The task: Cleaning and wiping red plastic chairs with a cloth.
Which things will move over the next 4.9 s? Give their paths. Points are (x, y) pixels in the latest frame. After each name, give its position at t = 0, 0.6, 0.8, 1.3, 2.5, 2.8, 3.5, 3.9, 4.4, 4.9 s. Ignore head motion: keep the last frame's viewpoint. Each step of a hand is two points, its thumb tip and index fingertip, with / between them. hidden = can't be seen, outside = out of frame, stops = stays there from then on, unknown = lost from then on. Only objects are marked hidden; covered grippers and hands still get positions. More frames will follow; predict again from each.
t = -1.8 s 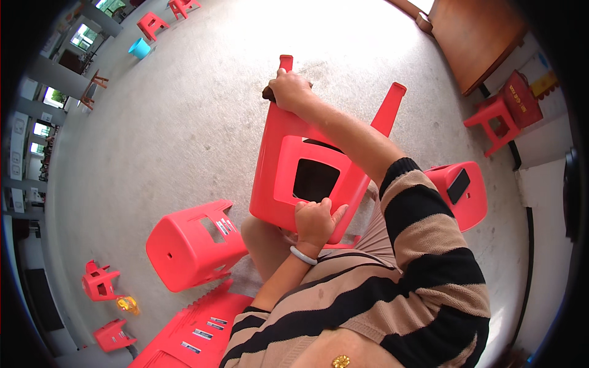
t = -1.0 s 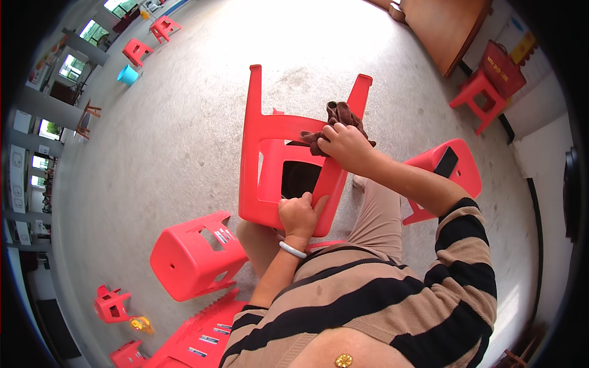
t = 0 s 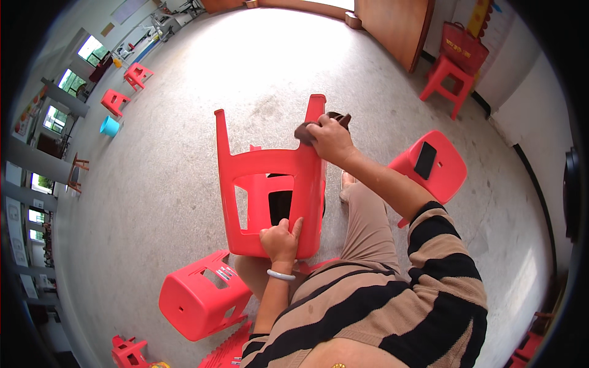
red plastic stool: (274, 189) (268, 193) (270, 190) (260, 183) (258, 162) (262, 155) (258, 159) (259, 161) stops
dark brown cloth: (320, 127) (296, 163) (317, 195) (350, 145) (315, 218) (286, 194) (270, 208) (271, 218) (247, 218) (248, 218)
left hand: (302, 219)/(288, 232) (294, 217)/(281, 232) (289, 215)/(275, 228) (246, 212)/(234, 208) (246, 192)/(229, 170) (241, 197)/(226, 172) (244, 198)/(230, 171) (241, 200)/(228, 171) (237, 202)/(227, 172) (236, 202)/(226, 173)
right hand: (313, 139)/(312, 132) (301, 172)/(300, 162) (312, 183)/(311, 168) (343, 130)/(335, 117) (303, 208)/(303, 207) (266, 187)/(270, 189) (276, 223)/(271, 217) (275, 227)/(271, 221) (249, 219)/(250, 212) (249, 223)/(252, 216)

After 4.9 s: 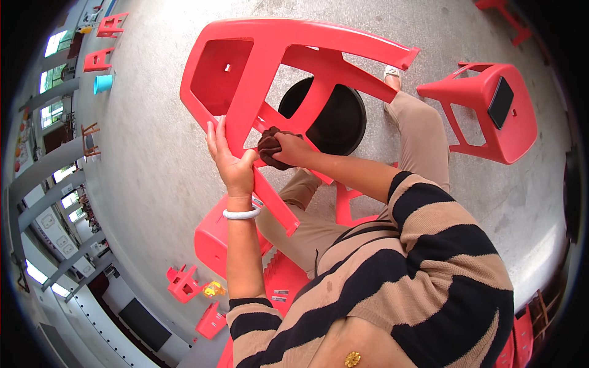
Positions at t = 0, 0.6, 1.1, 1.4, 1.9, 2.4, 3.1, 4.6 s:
dark brown cloth: (272, 148) (283, 144) (287, 136) (280, 148) (275, 147) (281, 144) (273, 159) (253, 165)
right hand: (274, 155)/(277, 143) (281, 152)/(288, 138) (285, 149)/(292, 136) (276, 156)/(279, 142) (280, 159)/(278, 148) (284, 159)/(280, 152) (283, 171)/(271, 162) (253, 161)/(236, 153)

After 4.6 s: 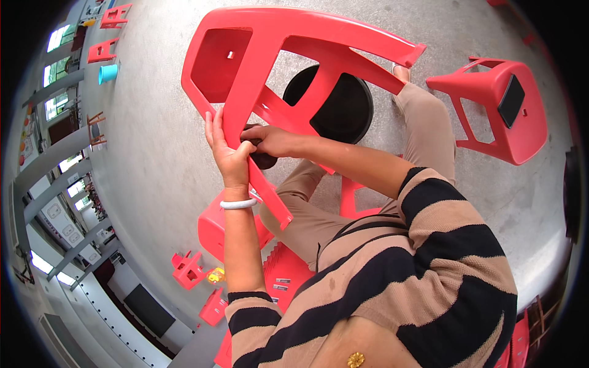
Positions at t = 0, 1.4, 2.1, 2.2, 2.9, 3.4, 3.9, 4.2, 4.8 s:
red plastic stool: (270, 81) (273, 78) (279, 70) (277, 70) (273, 73) (279, 71) (282, 61) (272, 70) (267, 69)
dark brown cloth: (259, 149) (293, 131) (303, 127) (297, 133) (329, 80) (312, 107) (355, 82) (325, 96) (316, 94)
left hand: (249, 143)/(224, 106) (257, 135)/(229, 100) (257, 132)/(232, 95) (257, 132)/(231, 98) (257, 132)/(229, 101) (261, 124)/(233, 95) (272, 121)/(243, 91) (265, 124)/(235, 97) (270, 119)/(238, 92)
right hand: (258, 145)/(241, 137) (291, 139)/(286, 136) (308, 140)/(297, 133) (300, 145)/(287, 137) (334, 93)/(334, 87) (314, 124)/(313, 120) (343, 100)/(346, 98) (328, 111)/(333, 108) (316, 111)/(319, 109)

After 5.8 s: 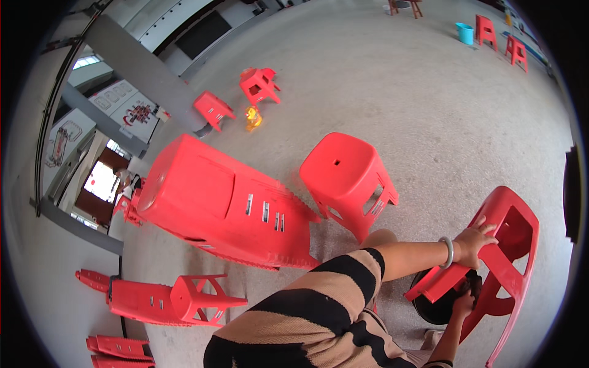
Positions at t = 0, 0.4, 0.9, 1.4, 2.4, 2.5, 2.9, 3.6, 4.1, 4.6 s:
dark brown cloth: (472, 285) (470, 288) (467, 291) (469, 291) (463, 285) (467, 289) (469, 287) (458, 292) (446, 267) (468, 286)
left hand: (472, 263)/(492, 240) (476, 263)/(493, 239) (473, 262)/(492, 238) (464, 248)/(487, 229) stops
right hand: (461, 289)/(467, 286) (446, 274)/(452, 267) (455, 293)/(457, 291) (457, 294)/(462, 292) (450, 292)/(455, 285) (453, 292)/(458, 289) (457, 291)/(459, 288) (466, 289)/(470, 284) (437, 268)/(445, 264) (465, 286)/(467, 285)

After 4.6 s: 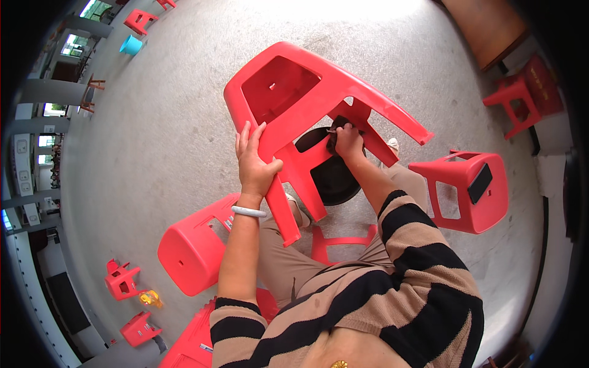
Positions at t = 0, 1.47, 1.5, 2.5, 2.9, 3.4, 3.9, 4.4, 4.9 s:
red plastic stool: (304, 115) (307, 114) (306, 115) (313, 113) (312, 119) (303, 116) (292, 117) (299, 121) (298, 119)
dark brown cloth: (339, 134) (320, 146) (314, 152) (314, 162) (343, 137) (313, 161) (317, 190) (323, 188) (328, 186)
left hand: (275, 161)/(262, 126) (277, 159)/(264, 124) (277, 159)/(264, 124) (274, 159)/(262, 123) (277, 158)/(270, 119) (282, 159)/(268, 124) (278, 151)/(262, 119) (299, 141)/(282, 111) (297, 135)/(280, 107)
right hand: (338, 138)/(338, 136) (321, 152)/(322, 149) (316, 158)/(316, 155) (317, 165)/(319, 165) (346, 138)/(348, 137) (295, 175)/(297, 168) (314, 208)/(311, 202) (292, 162)/(285, 153) (311, 198)/(306, 184)

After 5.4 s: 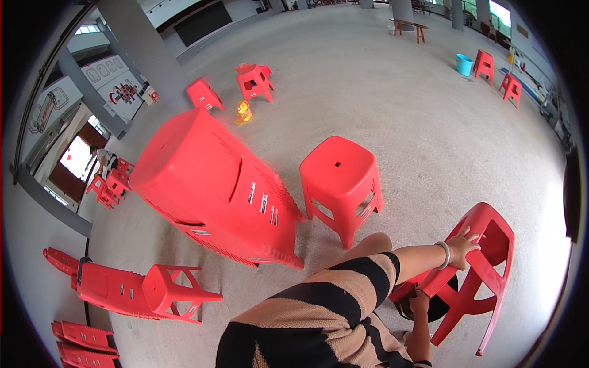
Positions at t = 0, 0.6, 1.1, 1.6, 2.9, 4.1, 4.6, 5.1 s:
dark brown cloth: (411, 297) (445, 306) (454, 306) (433, 302) (443, 278) (450, 307) (456, 298) (436, 319)
right hand: (410, 297)/(412, 291) (438, 307)/(447, 308) (453, 304)/(459, 304) (436, 301)/(440, 295) (436, 284)/(442, 278) (448, 307)/(457, 301) (453, 302)/(458, 296) (428, 326)/(438, 318)

